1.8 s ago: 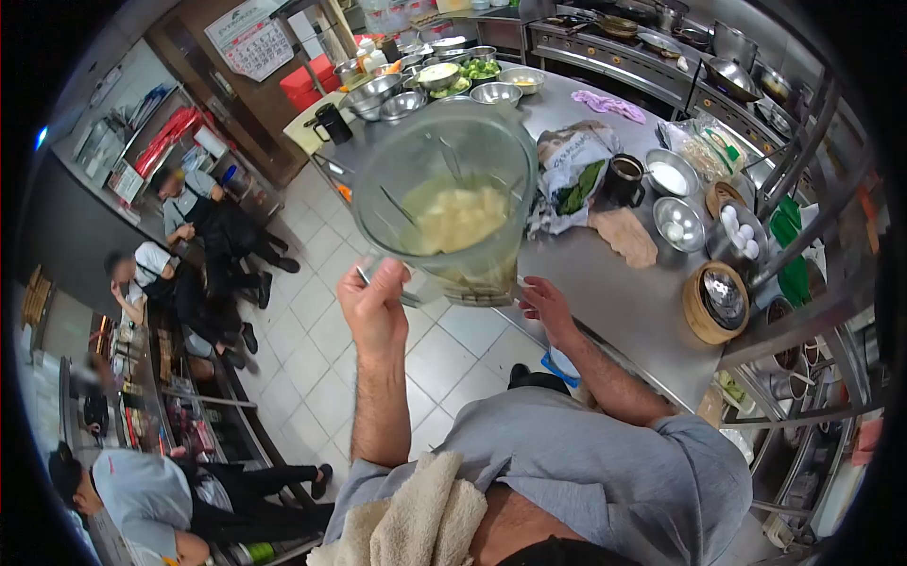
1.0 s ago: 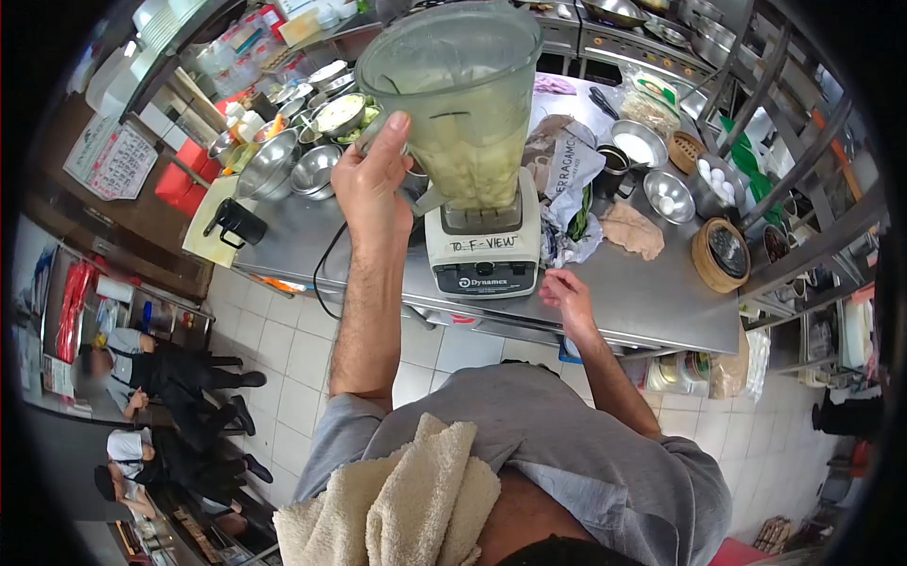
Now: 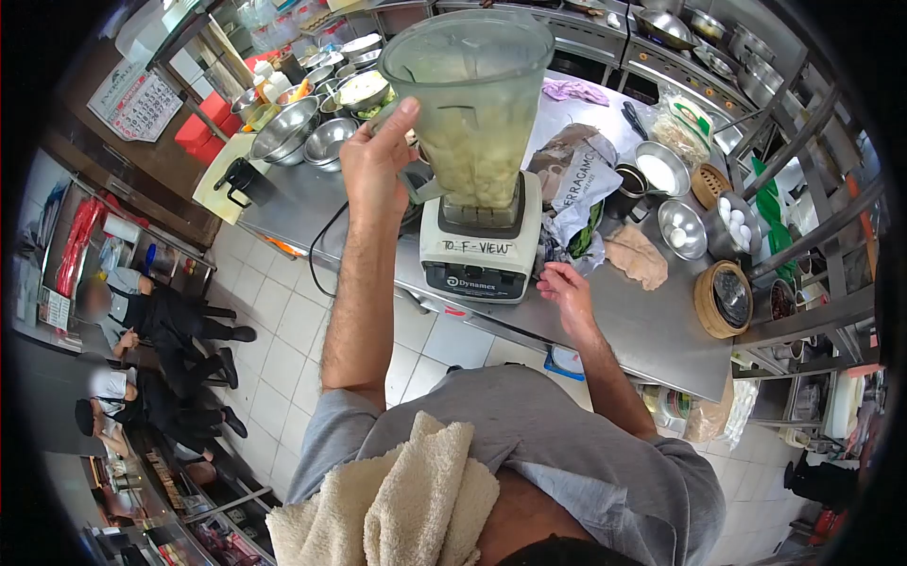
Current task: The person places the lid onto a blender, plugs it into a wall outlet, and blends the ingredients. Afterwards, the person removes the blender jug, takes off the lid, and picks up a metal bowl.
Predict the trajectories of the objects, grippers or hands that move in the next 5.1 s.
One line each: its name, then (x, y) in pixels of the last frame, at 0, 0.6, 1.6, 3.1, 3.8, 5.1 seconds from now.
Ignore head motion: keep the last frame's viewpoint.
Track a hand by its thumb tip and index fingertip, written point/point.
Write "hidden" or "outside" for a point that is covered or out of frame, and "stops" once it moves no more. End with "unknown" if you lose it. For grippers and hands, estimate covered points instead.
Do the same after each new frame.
clear blender jug: (473, 116) (432, 115) (432, 115) (432, 115) (414, 119) (543, 152)
white blender base: (479, 255) (479, 255) (479, 255) (479, 255) (479, 252) (528, 262)
black blender lid: (414, 191) (414, 191) outside (484, 35) (498, 33) (604, 49)
black power cord with plug: (315, 248) (315, 248) (315, 248) (403, 187) (370, 198) (385, 207)
left hand: (417, 103)/(408, 126) (371, 215)/(355, 190) (245, 33)/(304, 1) (411, 199)/(411, 181) (377, 209)/(374, 220) (419, 203)/(428, 227)
right hand: (549, 270)/(544, 266) (538, 265)/(536, 262) (543, 132)/(590, 106) (437, 64)/outside (450, 78)/(483, 8) (545, 238)/(536, 232)

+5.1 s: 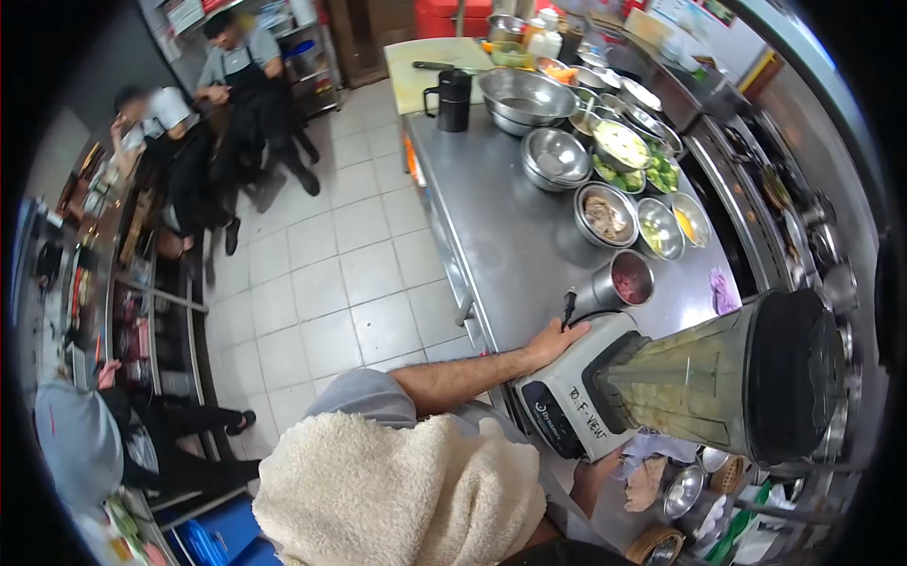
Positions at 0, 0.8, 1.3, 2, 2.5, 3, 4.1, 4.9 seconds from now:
clear blender jug: (687, 382) (676, 387) (671, 386) (416, 344) (202, 240) (140, 188) (73, 249) (63, 282)
white blender base: (578, 399) (586, 405) (574, 405) (430, 387) (298, 323) (214, 259) (116, 264) (97, 285)
black blender lid: (794, 376) (765, 480) outside hidden (39, 264) (76, 159) (44, 230) (39, 275)
black power cord with plug: (568, 311) (550, 336) (508, 350) (326, 357) (213, 313) (159, 293) (97, 311) (87, 325)
left hand: (585, 324)/(564, 336) (573, 360)/(554, 357) (542, 371)/(524, 368) (341, 363)/(354, 361) (210, 320)/(228, 329) (147, 284)/(163, 289) (85, 292)/(91, 292) (76, 307)/(82, 310)

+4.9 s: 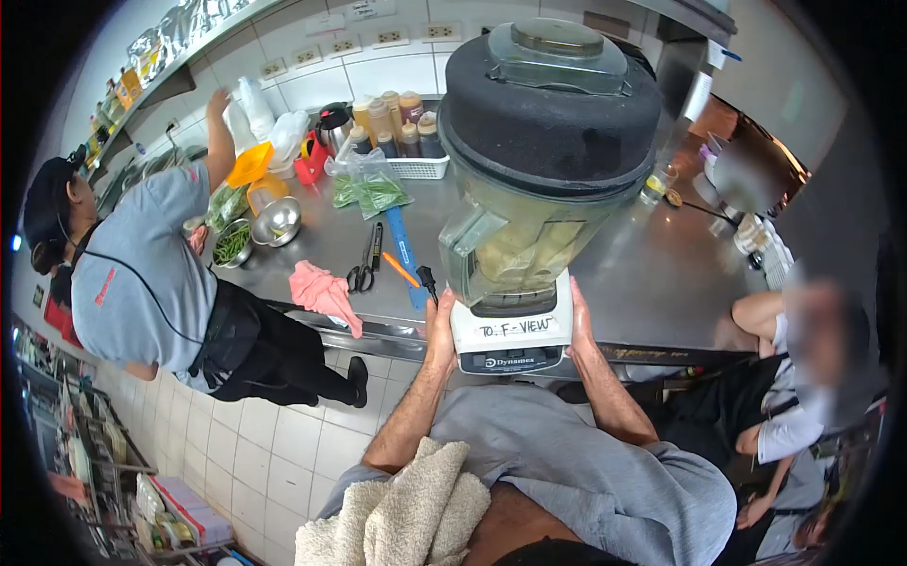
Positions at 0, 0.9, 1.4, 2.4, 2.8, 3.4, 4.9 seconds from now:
clear blender jug: (524, 226) (526, 169) (527, 174) stops
white blender base: (512, 328) (518, 277) stops
black blender lid: (550, 102) (540, 63) (531, 71) stops
black power cord with plug: (428, 283) (453, 234) (449, 240) (541, 324) (600, 225) (586, 341) hidden
left hand: (445, 292)/(449, 295) (466, 237)/(479, 244) (462, 239)/(467, 251) (536, 347)/(553, 346) (457, 381)/(456, 378) (421, 458)/(419, 464) (319, 505)/(325, 504)
right hand: (573, 279)/(555, 272) (571, 245)/(552, 240) (572, 242)/(551, 241) (555, 365)/(550, 354) (603, 234)/(604, 241) (539, 212)/(540, 207) (369, 441)/(366, 432)

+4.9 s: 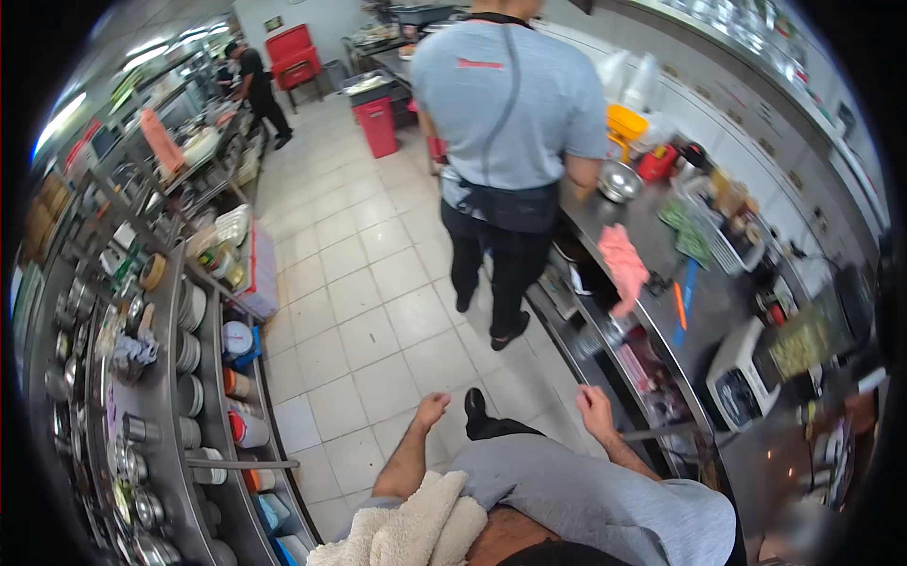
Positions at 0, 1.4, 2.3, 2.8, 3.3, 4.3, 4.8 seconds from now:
clear plastic bag: hidden hidden hidden (632, 67) (648, 77) (621, 44) (524, 8)
left hand: (448, 396)/(448, 398) (312, 234)/(313, 240) (363, 138)/(363, 142) (388, 132)/(386, 137) (390, 133)/(386, 138) (398, 100)/(398, 104) (421, 52)/(422, 53)
right hand: (584, 396)/(586, 388) (367, 67)/(372, 62) (545, 31)/(551, 32) (616, 66)/(632, 67) (639, 80)/(641, 83) (623, 31)/(631, 35) outside

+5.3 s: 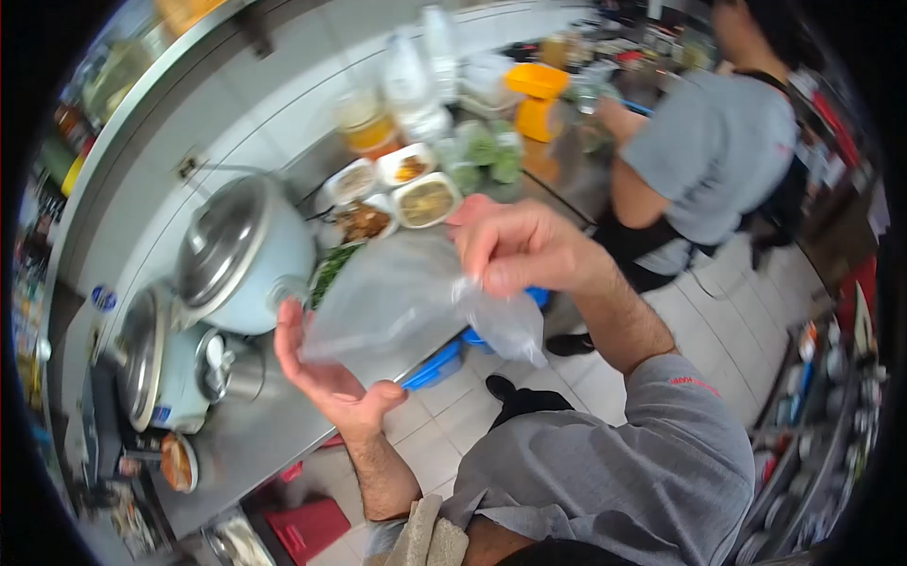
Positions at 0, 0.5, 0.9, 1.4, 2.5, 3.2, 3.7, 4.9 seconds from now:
clear plastic bag: (411, 300) (720, 376) (787, 366) (820, 303) (771, 141) (744, 72) (736, 52) (708, 41)
left hand: (409, 389)/(277, 322) (781, 340)/(778, 335) (835, 335)/(831, 333) (845, 251)/(842, 252) (778, 118)/(770, 113) (761, 69)/(758, 67) (744, 37)/(740, 36) (713, 18)/(698, 12)
right hand: (486, 286)/(480, 282) (814, 392)/(799, 357) (833, 379)/(839, 369) (858, 298)/(859, 295) (793, 118)/(791, 116) (720, 36)/(712, 15) (716, 14)/(706, 8) (714, 34)/(704, 17)

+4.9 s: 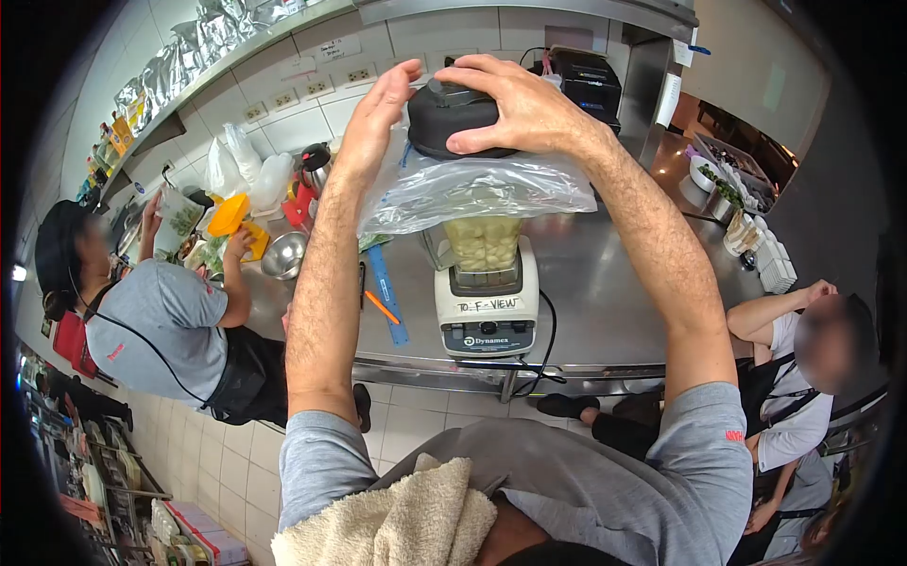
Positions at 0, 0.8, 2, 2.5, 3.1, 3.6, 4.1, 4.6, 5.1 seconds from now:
black blender lid: (461, 119) (479, 120) (463, 118) (459, 111) (454, 102) (470, 109) (465, 123) stops
black power cord with plug: (551, 325) (551, 325) (551, 325) (551, 325) (551, 325) (646, 273) (563, 233) (507, 226) (432, 57)
left hand: (397, 73)/(416, 65) (498, 129)/(469, 72) (519, 133)/(500, 85) (516, 131)/(491, 84) (506, 124)/(486, 73) (514, 123)/(484, 75) (520, 129)/(496, 77) (514, 130)/(486, 76) (508, 133)/(480, 78)
right hand: (460, 147)/(447, 76) (484, 93)/(480, 74) (531, 319)/(533, 312) (523, 310)/(526, 302) (519, 390)/(527, 381) (651, 302)/(646, 317) (586, 262)/(590, 232) (516, 228)/(516, 222) (443, 58)/(443, 66)

